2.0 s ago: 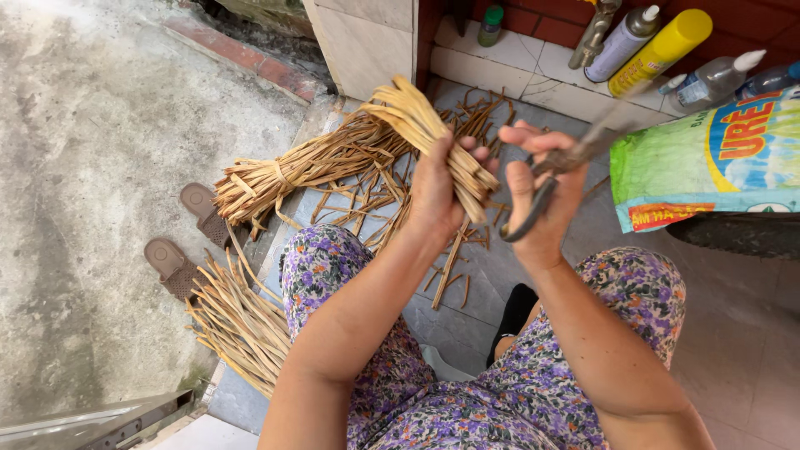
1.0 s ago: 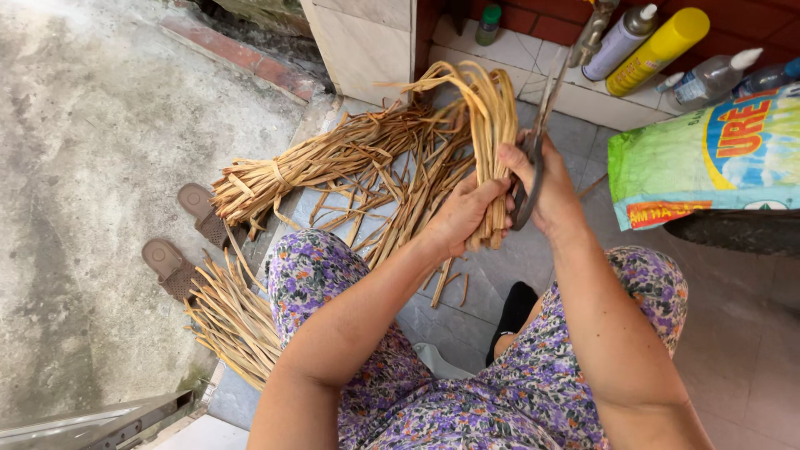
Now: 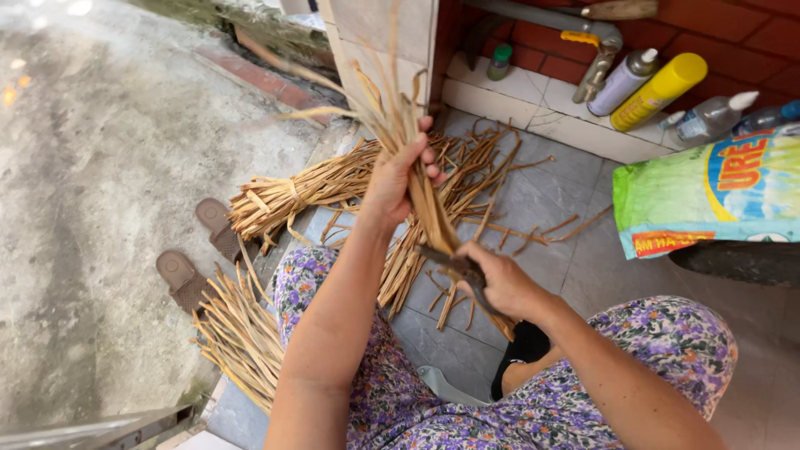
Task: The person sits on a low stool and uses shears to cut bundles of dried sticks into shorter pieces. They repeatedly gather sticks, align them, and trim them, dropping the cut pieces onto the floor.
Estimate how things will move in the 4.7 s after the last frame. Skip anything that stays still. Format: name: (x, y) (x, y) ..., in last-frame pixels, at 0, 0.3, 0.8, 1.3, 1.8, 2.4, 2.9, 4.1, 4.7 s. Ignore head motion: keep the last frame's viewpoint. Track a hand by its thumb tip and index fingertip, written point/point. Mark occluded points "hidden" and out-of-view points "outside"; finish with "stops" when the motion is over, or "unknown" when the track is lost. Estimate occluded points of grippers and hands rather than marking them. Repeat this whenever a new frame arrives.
large metal shears: (460, 267) (447, 289) (514, 214) (513, 201) (516, 210) (513, 212) (512, 214) (520, 220) (592, 187)
bunch of dried stalks: (419, 188) (400, 179) (397, 162) (436, 163) (450, 182) (445, 179) (446, 177) (451, 183) (445, 195)
left hand: (417, 135)/(426, 120) (399, 135)/(412, 123) (415, 150)/(428, 142) (423, 155)/(450, 169) (450, 160)/(487, 154) (457, 176)/(480, 143) (454, 180)/(481, 140) (463, 190)/(480, 181) (462, 196)/(488, 178)
right hand: (457, 286)/(460, 264) (447, 309)/(445, 281) (495, 240)/(504, 198) (491, 229)/(509, 189) (504, 238)/(522, 197) (503, 239)/(518, 200) (500, 244)/(515, 203) (501, 242)/(517, 212) (560, 208)/(572, 176)

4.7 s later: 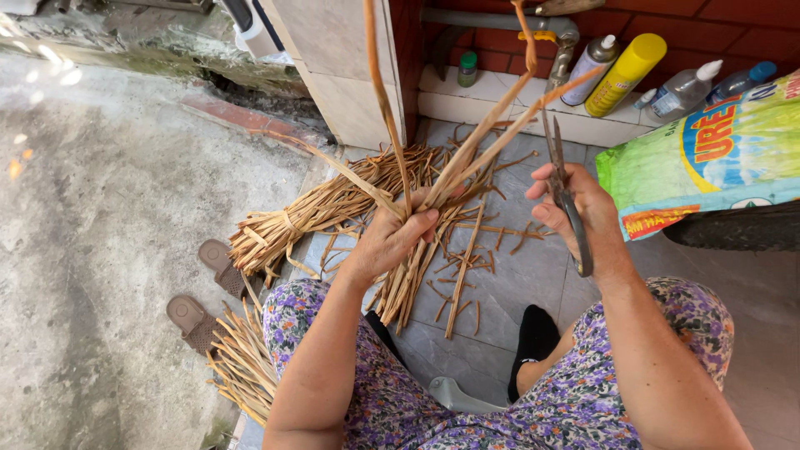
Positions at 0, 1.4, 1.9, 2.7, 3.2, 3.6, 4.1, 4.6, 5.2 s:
large metal shears: (560, 188) (576, 195) (552, 203) (544, 234) (588, 179) (600, 180) (508, 210) (547, 178) (478, 220)
bunch of dried stalks: (419, 212) (413, 227) (427, 240) (466, 330) (449, 290) (365, 217) (365, 214) (367, 201) (354, 202)
left hand: (434, 213)/(458, 191) (427, 236)/(435, 226) (440, 247)/(438, 239) (494, 349)/(520, 329) (465, 310)/(476, 300) (376, 224)/(400, 204) (376, 213)/(400, 191) (371, 199)/(396, 180) (349, 187)/(376, 170)
right hand: (532, 211)/(540, 179) (541, 220)/(553, 182) (527, 229)/(535, 196) (533, 226)/(513, 230) (572, 208)/(561, 194) (574, 211)/(565, 188) (493, 233)/(486, 212) (530, 198)/(520, 192) (470, 236)/(458, 224)

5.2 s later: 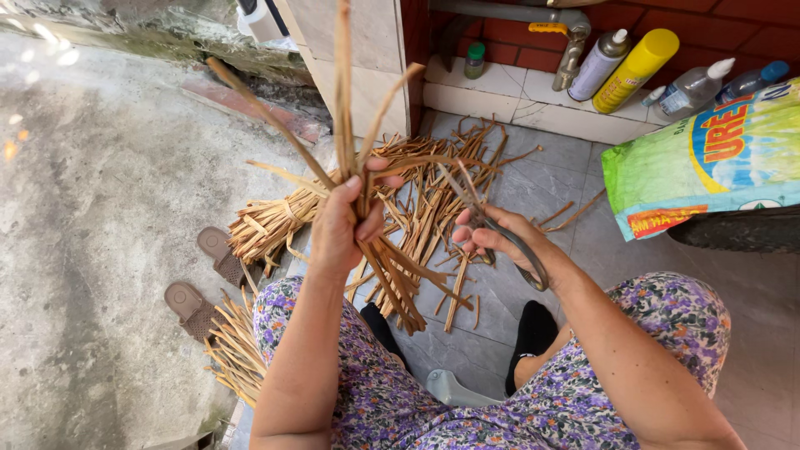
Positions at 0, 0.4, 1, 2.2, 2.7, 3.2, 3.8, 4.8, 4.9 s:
large metal shears: (482, 216) (511, 187) (469, 221) (616, 160) hidden hidden (615, 169) (580, 133) (580, 131)
bunch of dried stalks: (358, 194) (391, 197) (426, 195) (513, 183) (215, 340) (303, 359) hidden hidden hidden
bunch of dried stalks: hidden hidden hidden hidden (429, 198) (429, 198) (429, 198) (408, 171) (397, 161)
left hand: (353, 179)/(380, 162) (394, 185)/(421, 170) (401, 150)/(421, 137) (524, 227)/(523, 212) (249, 339)/(246, 342) (364, 391)/(356, 417) (380, 287)/(370, 289) (381, 232)/(372, 214) (383, 221)/(374, 202)
right hand: (474, 232)/(462, 219) (506, 200)/(492, 200) (444, 253)/(458, 222) (602, 138)/(597, 141) (551, 161)/(549, 165) (567, 154)/(563, 159) (612, 147)/(610, 146) (551, 139)/(555, 130) (554, 135)/(558, 126)

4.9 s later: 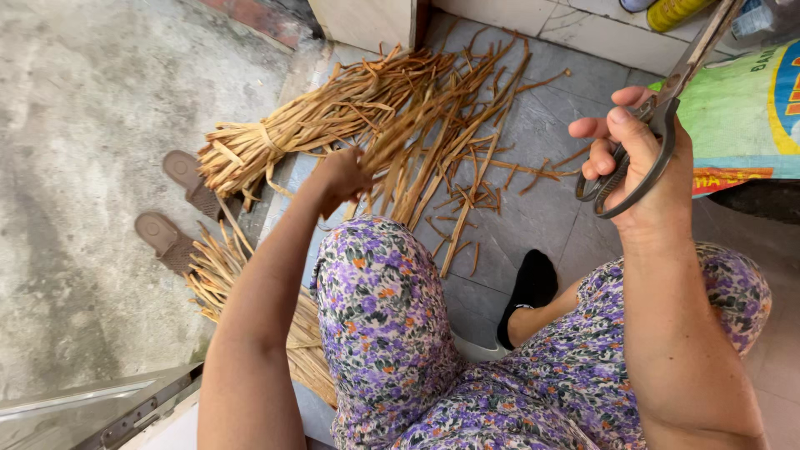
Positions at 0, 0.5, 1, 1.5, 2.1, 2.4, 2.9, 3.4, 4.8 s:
large metal shears: (656, 110) (662, 123) (640, 116) (546, 153) (592, 94) (589, 109) (662, 148) (521, 138) (697, 93)
bunch of dried stalks: (400, 131) (441, 159) (558, 310) (656, 228) (522, 211) (514, 217) (488, 213) (508, 195) (513, 218)
left hand: (373, 181)/(361, 157) (370, 144)/(378, 102) (366, 171)/(363, 144) (501, 107)/(499, 123) (500, 202)/(498, 185) (507, 199)/(514, 172) (480, 204)/(486, 164) (505, 180)/(512, 138) (489, 197)/(505, 180)
right hand: (619, 113)/(625, 98) (618, 126)/(625, 110) (558, 163)/(599, 106) (493, 160)/(518, 113) (543, 144)/(547, 86) (548, 149)/(563, 74) (612, 158)/(636, 86) (508, 171)/(541, 126) (612, 133)/(659, 57)

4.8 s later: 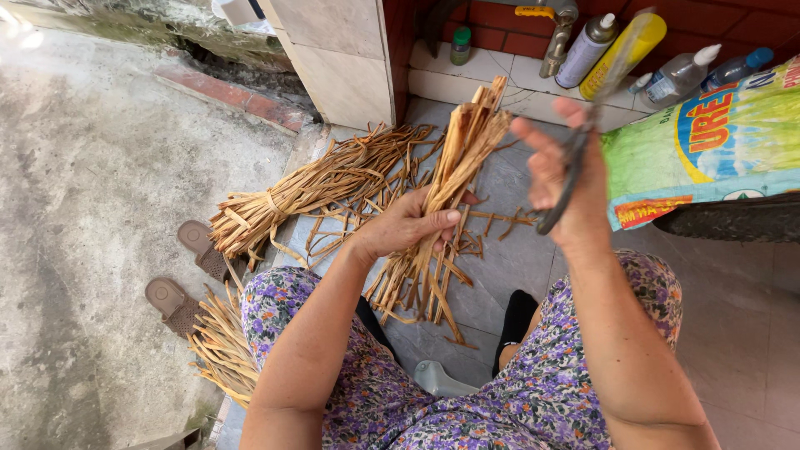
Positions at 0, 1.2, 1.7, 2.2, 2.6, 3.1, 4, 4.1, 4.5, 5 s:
large metal shears: (585, 129) (662, 127) (460, 279) (440, 335) (451, 321) (496, 220) (500, 202) (502, 205) (504, 211) (523, 208)
bunch of dried stalks: (441, 200) (591, 148) (390, 190) (381, 201) (346, 191) (379, 168) (411, 177) stops
left hand: (456, 217)/(471, 205) (470, 194)/(517, 211) (378, 135)/(387, 119) (347, 131)/(373, 121) (323, 134)/(360, 124) (396, 158)/(420, 147) (433, 179)/(430, 185) (430, 179)/(425, 187) stops
right hand: (532, 159)/(560, 108) (566, 150)/(595, 124) (443, 304)/(435, 276) (471, 339)/(434, 326) (465, 357)/(426, 308) (482, 256)/(486, 196) (481, 231)/(496, 183) (481, 233)/(495, 187) (479, 239)/(486, 197) (495, 228)/(504, 194)

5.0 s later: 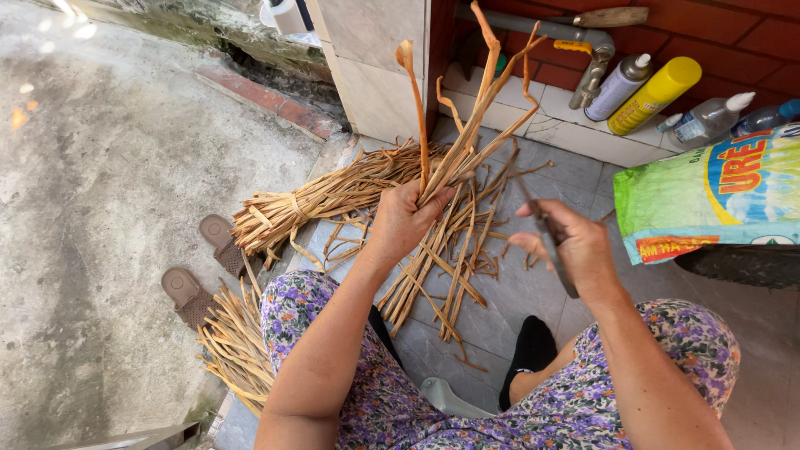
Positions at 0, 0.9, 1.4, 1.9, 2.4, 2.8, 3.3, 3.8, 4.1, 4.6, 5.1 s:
large metal shears: (542, 225) (497, 223) (593, 202) (566, 207) (565, 213) (567, 206) (551, 221) (534, 215) (576, 192) (526, 199) (575, 180)
bunch of dried stalks: (434, 188) (444, 208) (422, 196) (427, 206) (429, 210) (426, 216) (381, 185) (412, 202) (390, 188) (397, 190) (399, 186)
left hand: (451, 192)/(447, 195) (447, 209)/(457, 181) (445, 200)/(450, 181) (449, 211)/(453, 200) (444, 225)/(454, 205) (443, 227)/(430, 238) (395, 173)/(399, 198) (434, 205)/(427, 225) (402, 172)/(414, 182) (404, 179)/(420, 178) (405, 167)/(433, 165)
right hand: (514, 242)/(524, 210) (487, 261)/(503, 216) (553, 221)/(570, 182) (534, 233)/(546, 200) (540, 242)/(543, 204) (541, 230)/(543, 207) (535, 249)/(529, 222) (515, 234)/(511, 218) (560, 215)/(545, 206) (519, 210)/(502, 203) (552, 191)/(547, 182)

